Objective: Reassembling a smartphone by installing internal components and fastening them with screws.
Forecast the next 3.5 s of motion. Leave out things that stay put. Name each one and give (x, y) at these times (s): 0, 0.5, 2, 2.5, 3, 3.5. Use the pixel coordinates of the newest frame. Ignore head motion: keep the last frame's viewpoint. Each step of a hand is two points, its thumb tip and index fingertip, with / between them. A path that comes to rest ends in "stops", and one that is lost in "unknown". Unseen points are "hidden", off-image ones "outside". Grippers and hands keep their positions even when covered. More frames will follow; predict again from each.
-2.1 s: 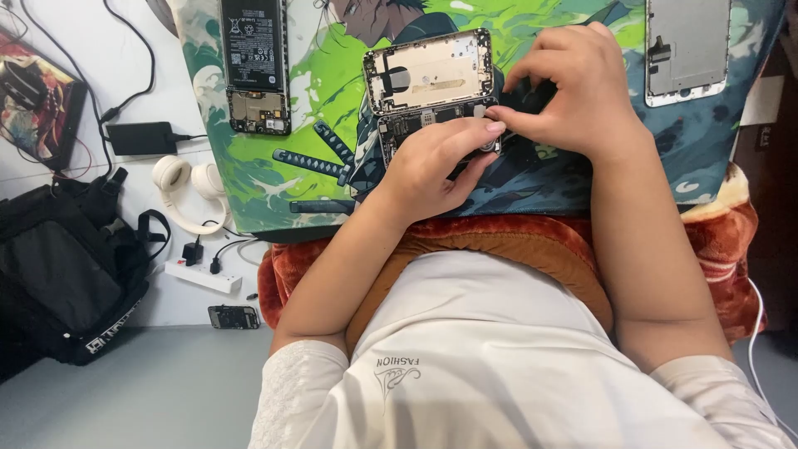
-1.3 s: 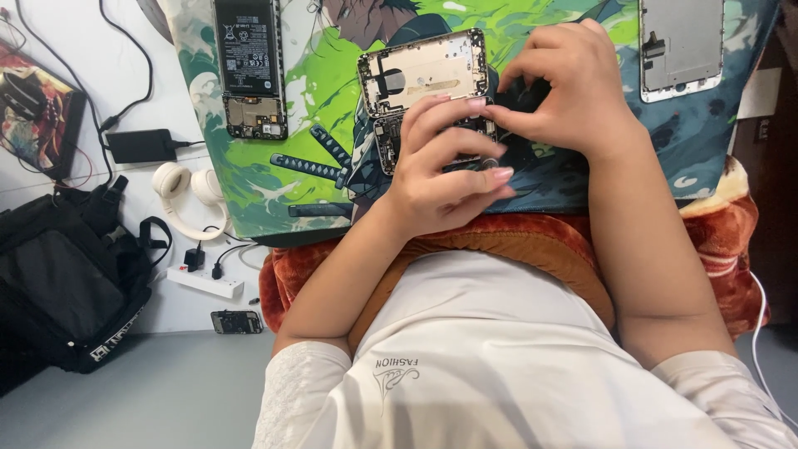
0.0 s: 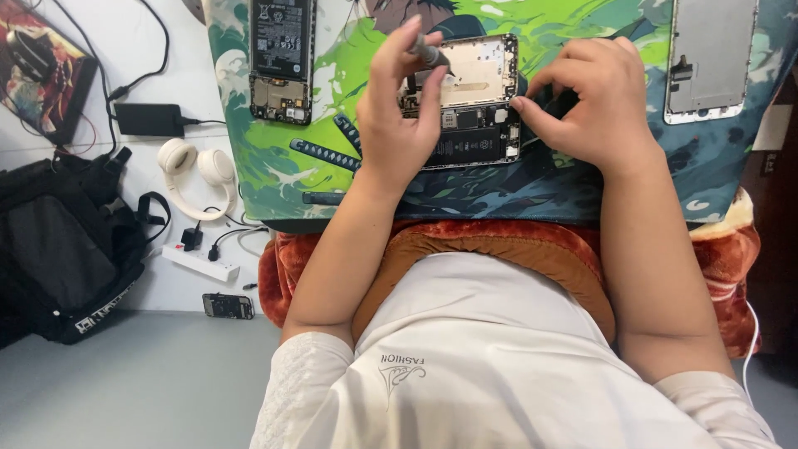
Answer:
small gray precision screwdriver: (433, 55) (440, 55) (430, 55) (453, 52) (454, 53) (466, 66)
left hand: (443, 70)/(417, 29) (453, 70)/(431, 29) (442, 71)/(413, 34) (462, 68)/(443, 29) (463, 70)/(446, 28) (475, 82)/(453, 45)
right hand: (512, 96)/(532, 98) (500, 95)/(511, 91) (495, 61)/(494, 47) (510, 65)/(509, 61) (488, 84)/(495, 74) (481, 84)/(491, 83)

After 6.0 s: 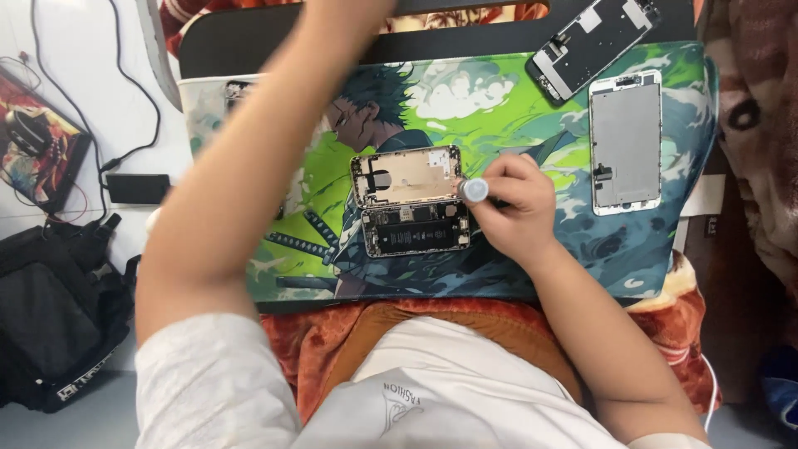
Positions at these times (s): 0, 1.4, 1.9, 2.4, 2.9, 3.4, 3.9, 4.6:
small gray precision screwdriver: (474, 190) (432, 181) (421, 172) (421, 173) (448, 184) (416, 171) (407, 172) (419, 183)
left hand: outside (438, 184)/(411, 160) (421, 176)/(390, 150) (422, 180)/(393, 157) (457, 192)/(452, 174) (425, 177)/(407, 156) (418, 178)/(398, 158) (427, 190)/(409, 174)
right hand: (458, 179)/(464, 197) (462, 188)/(463, 172) (455, 174)/(454, 169) (454, 180)/(458, 164) (477, 170)/(501, 170) (474, 173)/(500, 173) (474, 173)/(499, 172) (461, 188)/(468, 179)

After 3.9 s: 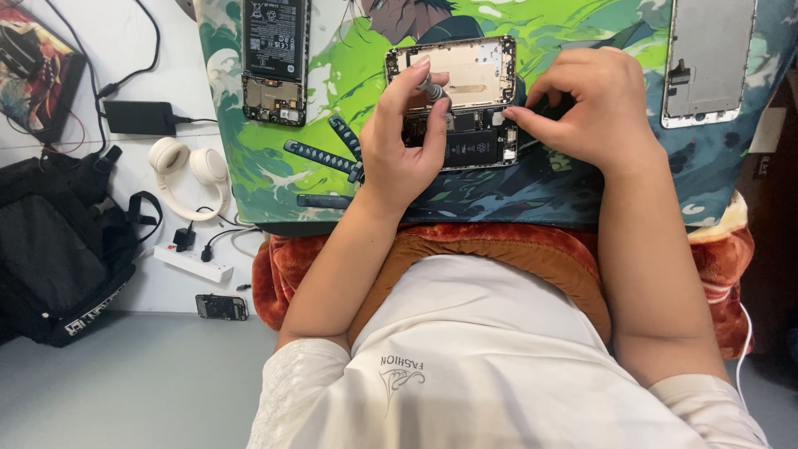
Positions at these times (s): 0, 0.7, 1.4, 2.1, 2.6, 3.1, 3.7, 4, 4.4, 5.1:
small gray precision screwdriver: (434, 92) (447, 104) (457, 113) (425, 95) (435, 95) (443, 110) (453, 118) (452, 121) (452, 121) (435, 63)
left hand: (444, 102)/(425, 72) (454, 115)/(437, 90) (471, 119)/(458, 91) (434, 104)/(414, 75) (443, 105)/(430, 74) (460, 115)/(455, 98) (453, 107)/(468, 120) (468, 113)/(461, 122) (449, 110)/(464, 124) (444, 83)/(421, 40)
right hand: (504, 108)/(533, 108) (490, 121)/(498, 111) (478, 122)/(481, 122) (514, 99)/(525, 90) (509, 106)/(525, 103) (508, 106)/(525, 103) (509, 106)/(524, 103) (509, 106)/(525, 105) (508, 106)/(525, 104) (515, 92)/(522, 97)

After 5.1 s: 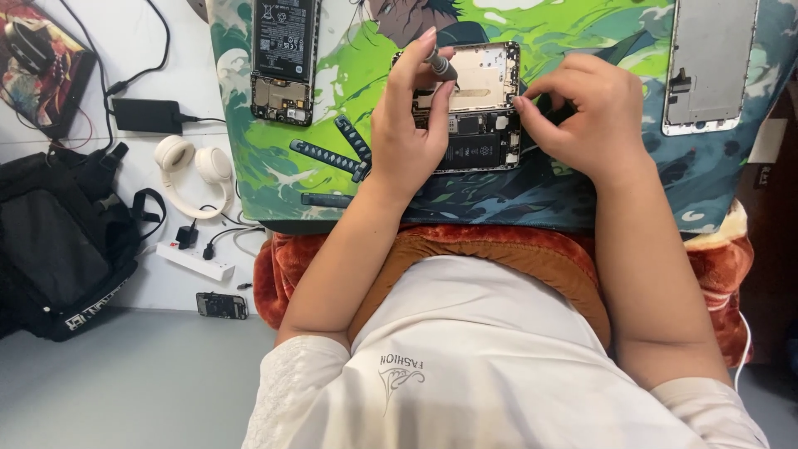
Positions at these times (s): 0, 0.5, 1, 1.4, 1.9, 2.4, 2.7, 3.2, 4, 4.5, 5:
small gray precision screwdriver: (441, 66) (446, 72) (428, 65) (438, 66) (443, 73) (452, 78) (455, 80) (454, 81) (456, 87) (469, 92) (467, 94)
left hand: (450, 86)/(429, 43) (459, 90)/(427, 51) (441, 84)/(409, 46) (450, 86)/(421, 45) (456, 91)/(419, 51) (465, 96)/(429, 56) (467, 99)/(433, 60) (467, 99)/(430, 59) (469, 103)/(435, 65) (481, 110)/(450, 73) (477, 111)/(450, 76)
right hand: (519, 97)/(526, 101) (468, 89)/(474, 92) (518, 73)/(520, 60) (507, 83)/(508, 75) (479, 100)/(485, 88) (482, 96)/(484, 96) (483, 96)/(485, 97) (482, 97)/(487, 93) (502, 106)/(506, 96) (488, 105)/(493, 108) (523, 98)/(528, 83)

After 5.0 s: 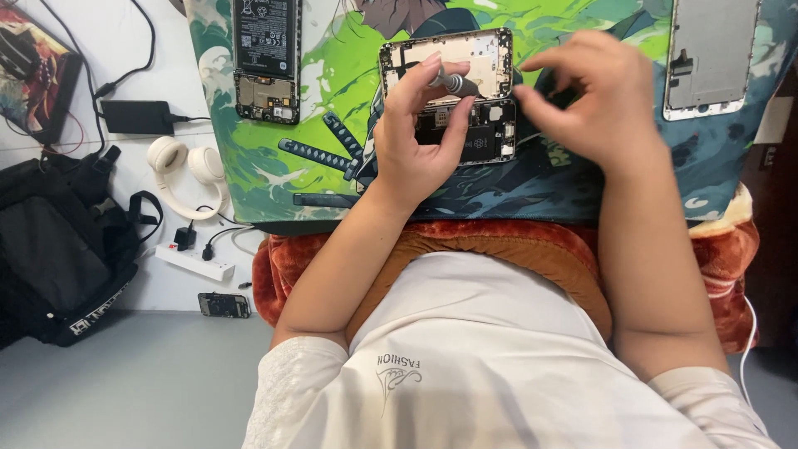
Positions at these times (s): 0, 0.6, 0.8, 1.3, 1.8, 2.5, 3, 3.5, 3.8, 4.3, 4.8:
small gray precision screwdriver: (456, 85) (493, 118) (493, 118) (498, 121) (508, 125) (514, 140) (441, 68) (428, 50) (432, 47) (466, 72) (464, 75)
left hand: (469, 102)/(437, 67) (497, 133)/(497, 105) (497, 132)/(498, 104) (498, 133)/(506, 107) (507, 142)/(526, 123) (510, 135)/(525, 152) (457, 87)/(425, 47) (442, 68)/(406, 26) (446, 66)/(415, 25) (479, 91)/(450, 50) (477, 92)/(445, 53)
right hand: (517, 86)/(522, 70) (507, 100)/(530, 93) (507, 99)/(530, 93) (509, 98)/(530, 94) (520, 96)/(529, 94) (507, 98)/(530, 91) (500, 127)/(527, 100) (500, 123)/(532, 103) (503, 97)/(518, 94) (487, 89)/(492, 85) (488, 90)/(494, 89)

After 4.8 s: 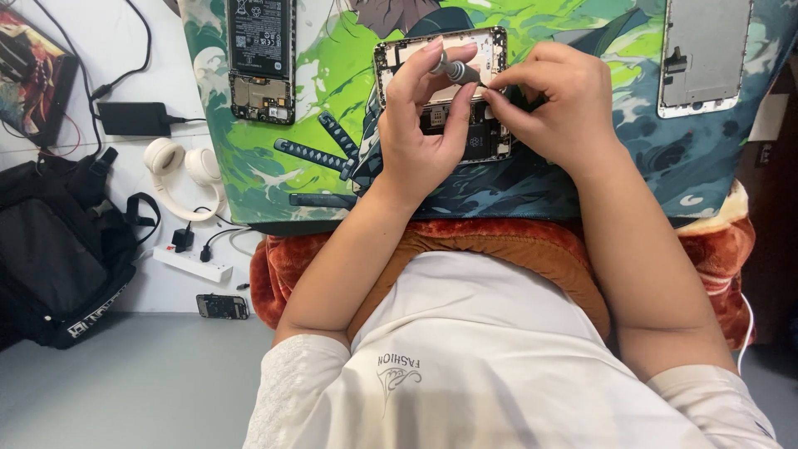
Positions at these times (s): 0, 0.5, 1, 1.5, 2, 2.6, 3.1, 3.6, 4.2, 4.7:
small gray precision screwdriver: (459, 72) (458, 72) (459, 72) (461, 73) (488, 107) (505, 117) (508, 124) (520, 147) (521, 143) hidden
left hand: (473, 90)/(440, 51) (471, 91)/(437, 52) (472, 90)/(441, 52) (471, 92)/(440, 51) (498, 125)/(481, 89) (507, 135)/(507, 104) (506, 137)/(517, 110) (532, 155)/(536, 162) (527, 146)/(538, 160) (527, 142)/(541, 152)
right hand: (484, 88)/(490, 87) (484, 88)/(491, 85) (485, 88)/(490, 87) (482, 91)/(489, 83) (515, 89)/(527, 87) (509, 95)/(527, 89) (521, 94)/(525, 88) (509, 98)/(529, 90) (504, 98)/(530, 87) (509, 93)/(530, 87)

